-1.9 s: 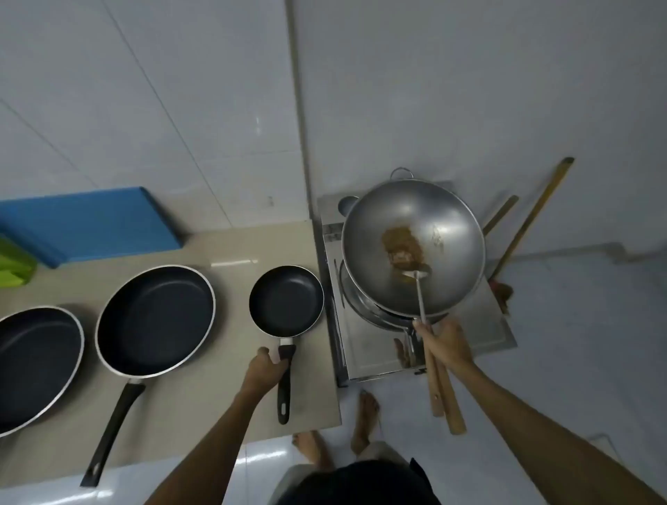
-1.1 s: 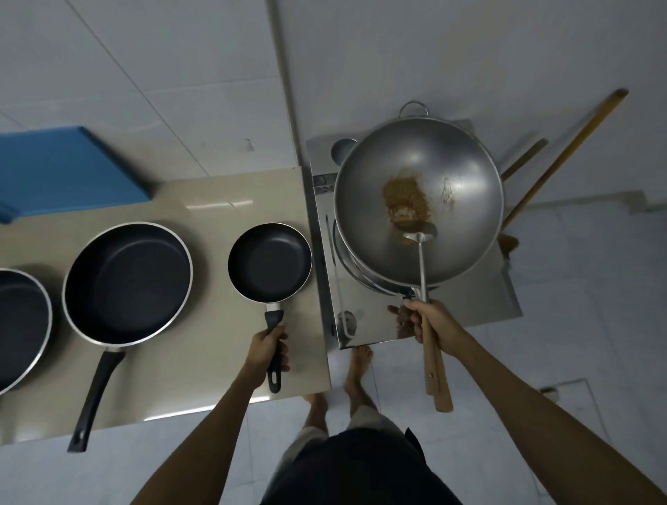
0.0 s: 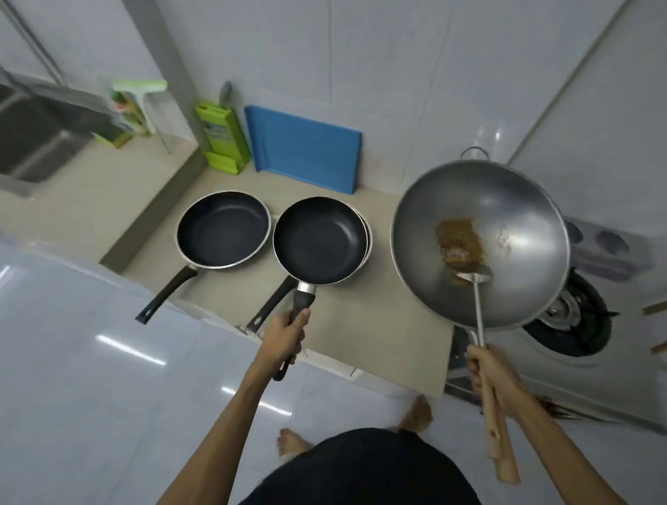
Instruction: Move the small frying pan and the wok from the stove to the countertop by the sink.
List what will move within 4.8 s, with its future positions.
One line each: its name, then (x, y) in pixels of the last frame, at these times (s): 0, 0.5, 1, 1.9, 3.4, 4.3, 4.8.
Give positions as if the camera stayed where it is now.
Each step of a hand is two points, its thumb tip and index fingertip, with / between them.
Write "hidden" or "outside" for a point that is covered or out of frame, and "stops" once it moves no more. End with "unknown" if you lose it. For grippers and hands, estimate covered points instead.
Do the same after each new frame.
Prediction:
small black frying pan: (320, 242) (98, 261) outside outside outside outside outside
steel wok with spatula: (480, 245) (269, 211) (123, 194) outside outside outside outside
left hand: (307, 310)/(304, 325) (104, 334)/(117, 350) outside outside outside outside outside
right hand: (468, 356)/(474, 362) (295, 316)/(295, 318) (160, 272)/(155, 268) outside outside outside outside

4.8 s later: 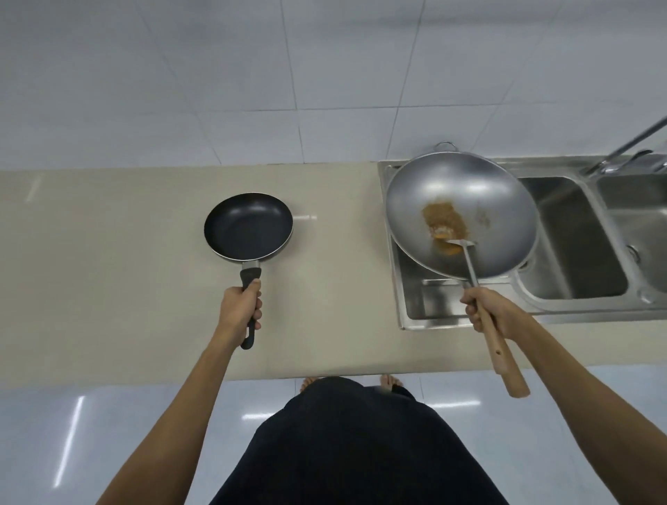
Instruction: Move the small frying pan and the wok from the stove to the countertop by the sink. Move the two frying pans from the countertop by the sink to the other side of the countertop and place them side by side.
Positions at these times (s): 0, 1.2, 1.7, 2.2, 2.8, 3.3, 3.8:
small black frying pan: (248, 228) (264, 223) (263, 224) (261, 223) (261, 223) (261, 223) hidden
left hand: (257, 282)/(260, 296) (266, 279)/(264, 292) (269, 287)/(268, 300) (270, 277)/(247, 272) (465, 295)/(433, 278) (643, 291)/(605, 264) outside
right hand: (465, 304)/(469, 304) (450, 315)/(460, 312) (443, 316)/(459, 313) (448, 325)/(462, 324) (605, 365)/(604, 362) outside outside

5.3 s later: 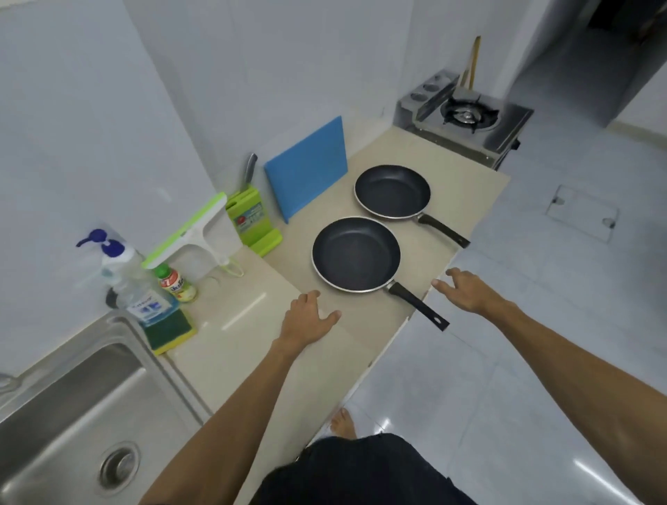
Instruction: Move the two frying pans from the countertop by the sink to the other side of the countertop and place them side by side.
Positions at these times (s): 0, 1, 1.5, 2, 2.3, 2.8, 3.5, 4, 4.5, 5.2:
large black frying pan: (355, 254) (355, 254) (355, 252) (358, 249) (360, 245) (349, 247) (261, 453) outside hidden hidden
medium black frying pan: (392, 193) (392, 193) (390, 192) (391, 192) (397, 189) (402, 182) (317, 266) (112, 475) outside hidden
left hand: (339, 312)/(315, 295) (421, 288)/(396, 299) (419, 290)/(412, 302) (414, 290)/(431, 300) (413, 281)/(428, 293) (405, 285)/(421, 298) outside outside unknown
right hand: (434, 281)/(451, 275) (448, 230)/(450, 223) (440, 235)/(442, 235) (439, 222)/(450, 230) (445, 215)/(456, 223) (457, 206)/(473, 211) (426, 297)/(451, 303) (262, 490)/(294, 484) outside unknown

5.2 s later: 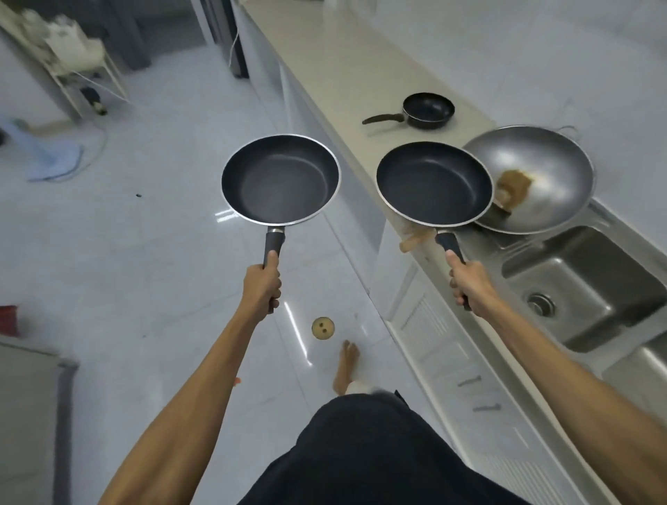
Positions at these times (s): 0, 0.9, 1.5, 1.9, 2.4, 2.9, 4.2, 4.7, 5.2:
large black frying pan: (280, 179) (234, 61) (266, 17) (299, 3) outside outside (330, 6) stops
medium black frying pan: (435, 184) (347, 61) (352, 37) (363, 29) (372, 31) (368, 33) (361, 37) stops
left hand: (273, 253)/(276, 275) (230, 125)/(226, 128) (248, 66)/(245, 68) (272, 45)/(270, 47) (292, 25)/(290, 26) (299, 23)/(297, 24) (294, 27)/(292, 28) (296, 32)/(294, 33) (298, 35)/(293, 33)
right hand: (450, 251)/(454, 274) (350, 121)/(351, 124) (340, 88)/(339, 92) (343, 73)/(342, 76) (339, 65)/(337, 68) (331, 62)/(328, 65) (323, 65)/(319, 67) stops

